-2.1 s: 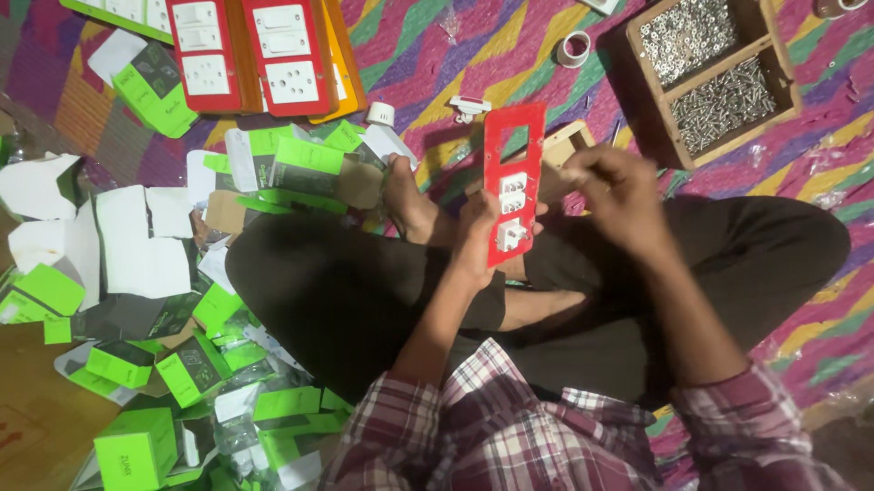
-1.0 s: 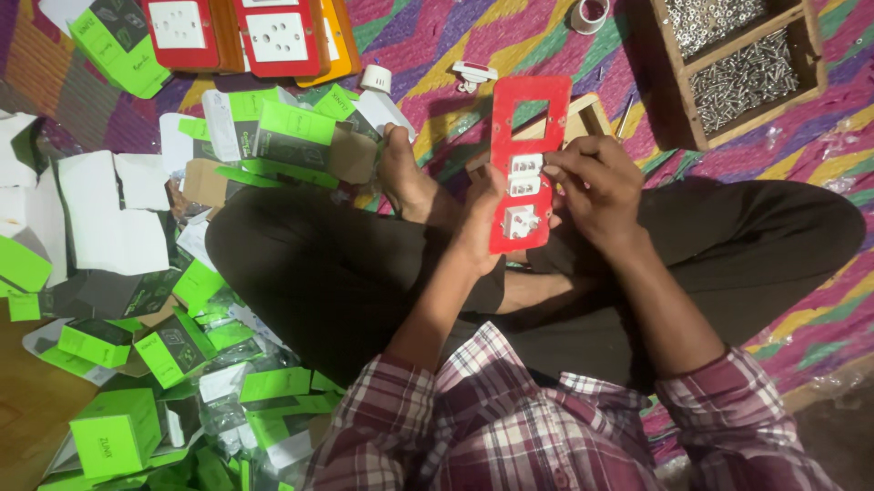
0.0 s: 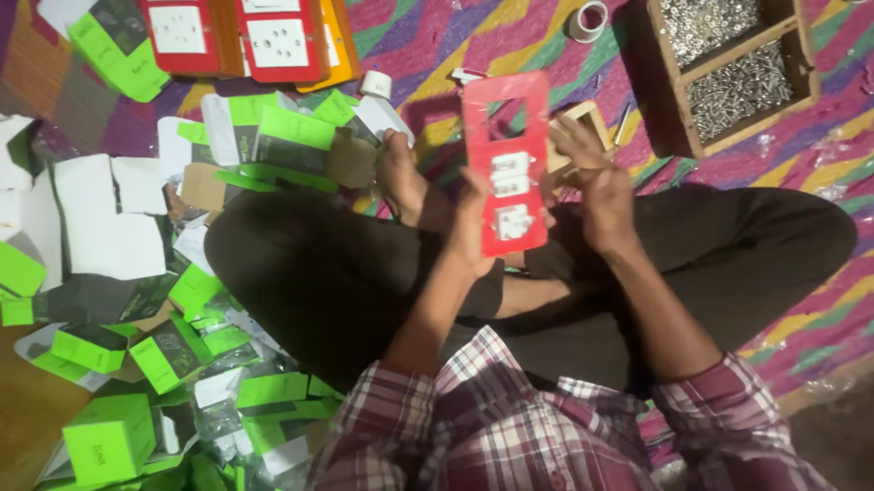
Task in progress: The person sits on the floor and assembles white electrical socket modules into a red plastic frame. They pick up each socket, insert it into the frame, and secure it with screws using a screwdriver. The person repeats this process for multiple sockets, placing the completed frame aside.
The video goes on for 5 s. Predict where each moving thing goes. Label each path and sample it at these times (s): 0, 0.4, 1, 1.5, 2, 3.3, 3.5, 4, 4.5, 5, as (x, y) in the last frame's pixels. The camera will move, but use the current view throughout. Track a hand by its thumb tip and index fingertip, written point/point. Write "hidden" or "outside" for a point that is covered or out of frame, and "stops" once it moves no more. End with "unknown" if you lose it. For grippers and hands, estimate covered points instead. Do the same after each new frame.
red plastic switchboard frame: (508, 165) (501, 166) (480, 163) (528, 156) (523, 160) (521, 140) (507, 158) (530, 150) (534, 153) (535, 156)
left hand: (460, 166)/(533, 169) (457, 170)/(532, 172) (445, 169)/(502, 160) (534, 192)/(528, 144) (520, 204)/(525, 148) (525, 189)/(508, 170) (501, 177)/(498, 150) (519, 192)/(520, 147) (520, 194)/(523, 153) (523, 195)/(524, 161)
right hand: (608, 173)/(551, 139) (637, 172)/(562, 131) (574, 186)/(512, 168) (685, 99)/(697, 84) (563, 182)/(563, 173) outside (663, 16)/(662, 3) (585, 113)/(585, 105) (539, 156)/(537, 144) (542, 164)/(546, 150)

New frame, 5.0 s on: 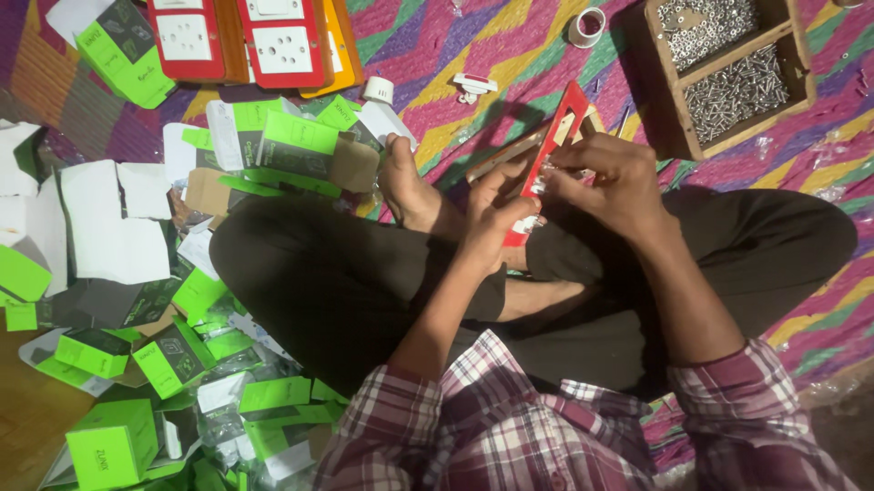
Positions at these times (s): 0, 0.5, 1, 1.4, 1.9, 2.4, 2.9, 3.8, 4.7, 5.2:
red plastic switchboard frame: (546, 164) (542, 171) (526, 187) (516, 178) (516, 158) (517, 174) (518, 174) (520, 173) (520, 176) (527, 178)
left hand: (535, 202)/(536, 169) (521, 197)/(529, 169) (510, 182)/(520, 166) (497, 177)/(507, 162) (428, 108)/(405, 82) (506, 177)/(516, 159) (506, 182)/(507, 148) (508, 182)/(514, 147) (503, 196)/(508, 155) (511, 206)/(513, 171)
right hand: (555, 171)/(558, 158) (541, 173)/(544, 156) (535, 160)/(544, 150) (530, 156)/(536, 153) (526, 152)/(532, 151) (528, 165)/(530, 162) (529, 161)/(527, 156) (526, 163)/(530, 151) (527, 173)/(528, 163) (542, 172)/(541, 166)

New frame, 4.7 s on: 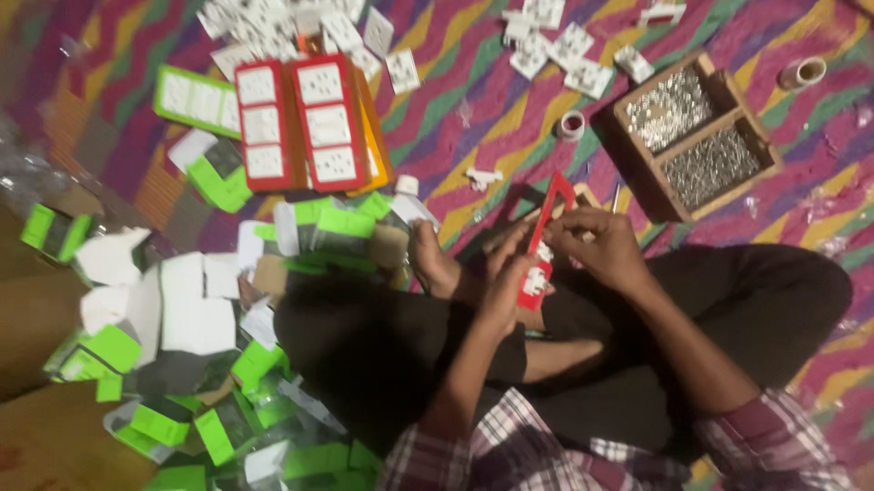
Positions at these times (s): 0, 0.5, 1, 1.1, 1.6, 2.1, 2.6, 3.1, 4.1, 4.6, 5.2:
red plastic switchboard frame: (545, 241) (552, 243) (556, 248) (554, 243) (546, 231) (523, 227) (522, 238) (527, 251) (552, 281) stops
white socket module: (632, 63) (632, 63) (632, 63) (632, 63) (632, 63) (582, 76) (578, 225) (555, 232) (584, 273) stops
left hand: (531, 260)/(532, 225) (540, 269)/(539, 238) (544, 272)/(543, 238) (541, 271)/(539, 237) (542, 284)/(525, 224) (531, 262)/(494, 206) (515, 267)/(515, 212) (527, 284)/(533, 228) (578, 300)/(564, 260) (576, 299)/(567, 260) (581, 300)/(571, 260)
right hand: (551, 239)/(551, 230) (564, 236)/(563, 231) (572, 231)/(573, 228) (563, 239)/(570, 227) (574, 182)/(572, 203) (572, 96)/(577, 64) (574, 226)/(575, 214) (556, 236)/(576, 232) (681, 187)/(676, 176) (705, 171)/(704, 166) (597, 261)/(586, 250)

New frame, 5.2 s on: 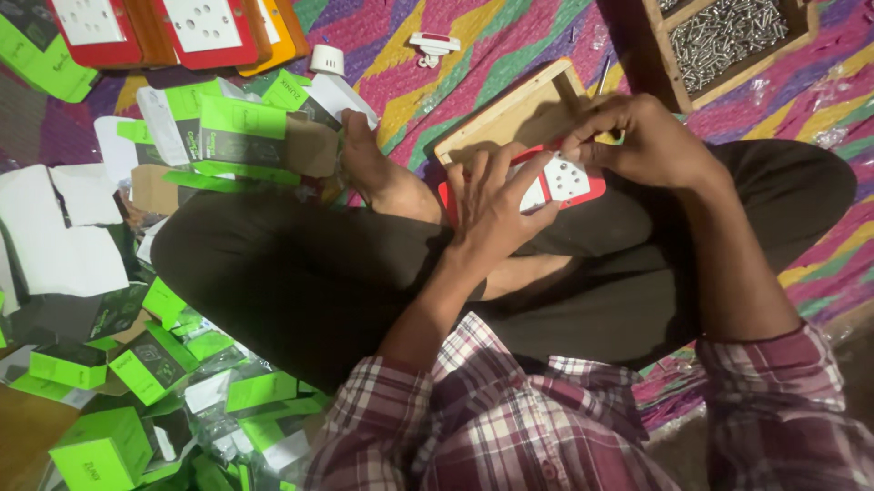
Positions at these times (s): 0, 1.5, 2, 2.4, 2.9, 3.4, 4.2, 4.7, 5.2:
red plastic switchboard frame: (526, 187) (498, 153) (510, 163) (514, 165) (515, 166) (475, 150) (476, 146) (507, 160) (515, 166)
white socket module: (565, 176) (507, 110) (513, 113) (517, 117) (517, 120) (460, 101) (466, 99) (510, 112) (524, 120)
shallow empty wooden box: (513, 117) (513, 117) (513, 117) (513, 117) (513, 117) (522, 119) (456, 98) stops
left hand: (554, 205)/(548, 157) (494, 147)/(517, 117) (473, 138)/(537, 142) (477, 140)/(538, 147) (481, 140)/(540, 147) (438, 124)/(495, 117) (451, 129)/(486, 116) (479, 135)/(532, 136) (491, 141)/(532, 158)
right hand: (577, 158)/(566, 144) outside (556, 116)/(559, 100) (550, 115)/(553, 97) (554, 119)/(554, 108) (601, 95)/(603, 82) (584, 125)/(593, 112) (568, 113)/(581, 101) (551, 128)/(557, 115)

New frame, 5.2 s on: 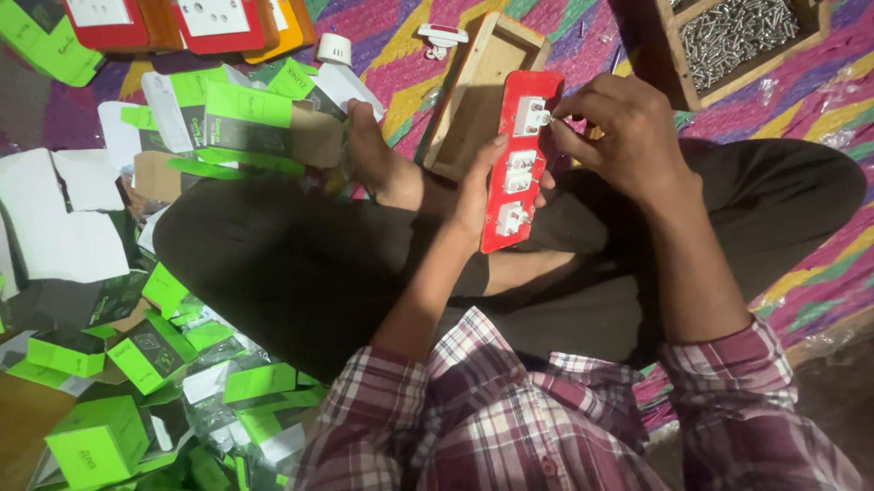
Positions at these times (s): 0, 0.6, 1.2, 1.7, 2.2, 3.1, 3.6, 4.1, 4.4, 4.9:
red plastic switchboard frame: (520, 162) (516, 161) (503, 153) (485, 157) (516, 151) (511, 145) (511, 150) (508, 149) (508, 150) (522, 120)
white socket module: (531, 116) (522, 114) (503, 102) (486, 105) (543, 135) (544, 129) (541, 129) (538, 126) (538, 126) (532, 97)
left hand: (497, 137)/(538, 155) (484, 127)/(540, 135) (458, 121)/(534, 122) (440, 126)/(505, 121) (543, 179)/(538, 123) (539, 174)/(537, 134) (540, 178)/(538, 135) (539, 179)/(536, 132) (536, 177)/(534, 134) (533, 160)/(526, 118)
right hand: (557, 125)/(564, 112) (547, 127)/(563, 115) (577, 130)/(559, 76) (536, 161)/(517, 98) (681, 44)/(688, 24) (683, 62)/(679, 71) (578, 140)/(581, 129) (561, 163)/(559, 148) (553, 158)/(554, 148) outside

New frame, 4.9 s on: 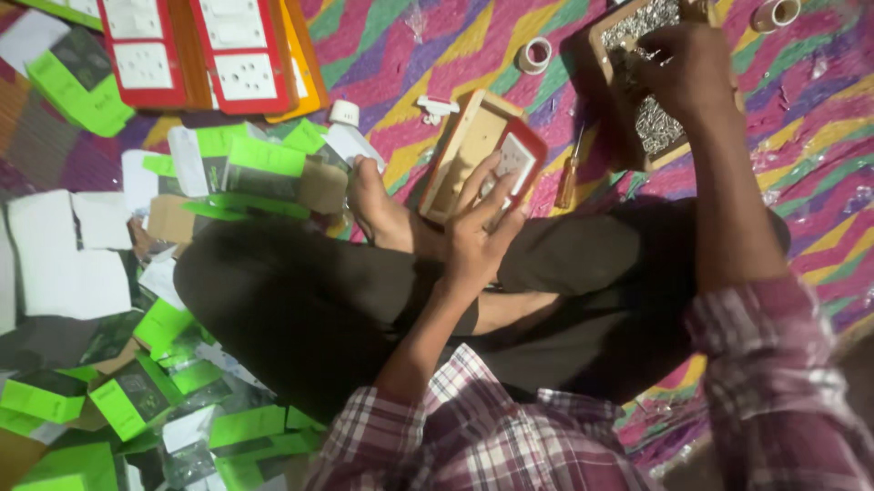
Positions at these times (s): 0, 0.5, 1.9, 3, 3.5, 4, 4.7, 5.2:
red plastic switchboard frame: (508, 177) (506, 205) (517, 214) (517, 214) (519, 215) (523, 217) (526, 210) (521, 195)
white socket module: (516, 158) (520, 166) (536, 181) (533, 182) (543, 179) (543, 186) (536, 178) (528, 167)
left hand: (518, 211)/(511, 175) (506, 195)/(498, 168) (521, 204)/(522, 175) (524, 204)/(527, 177) (529, 208)/(532, 176) (528, 207)/(531, 179) (538, 212)/(529, 170) (539, 210)/(521, 169)
right hand: (638, 61)/(632, 47) (633, 68)/(627, 66) (544, 183)/(544, 174) (538, 172)/(546, 167) (556, 177)/(555, 148) (556, 167)/(553, 146) (552, 148)/(542, 131) (551, 141)/(539, 123)

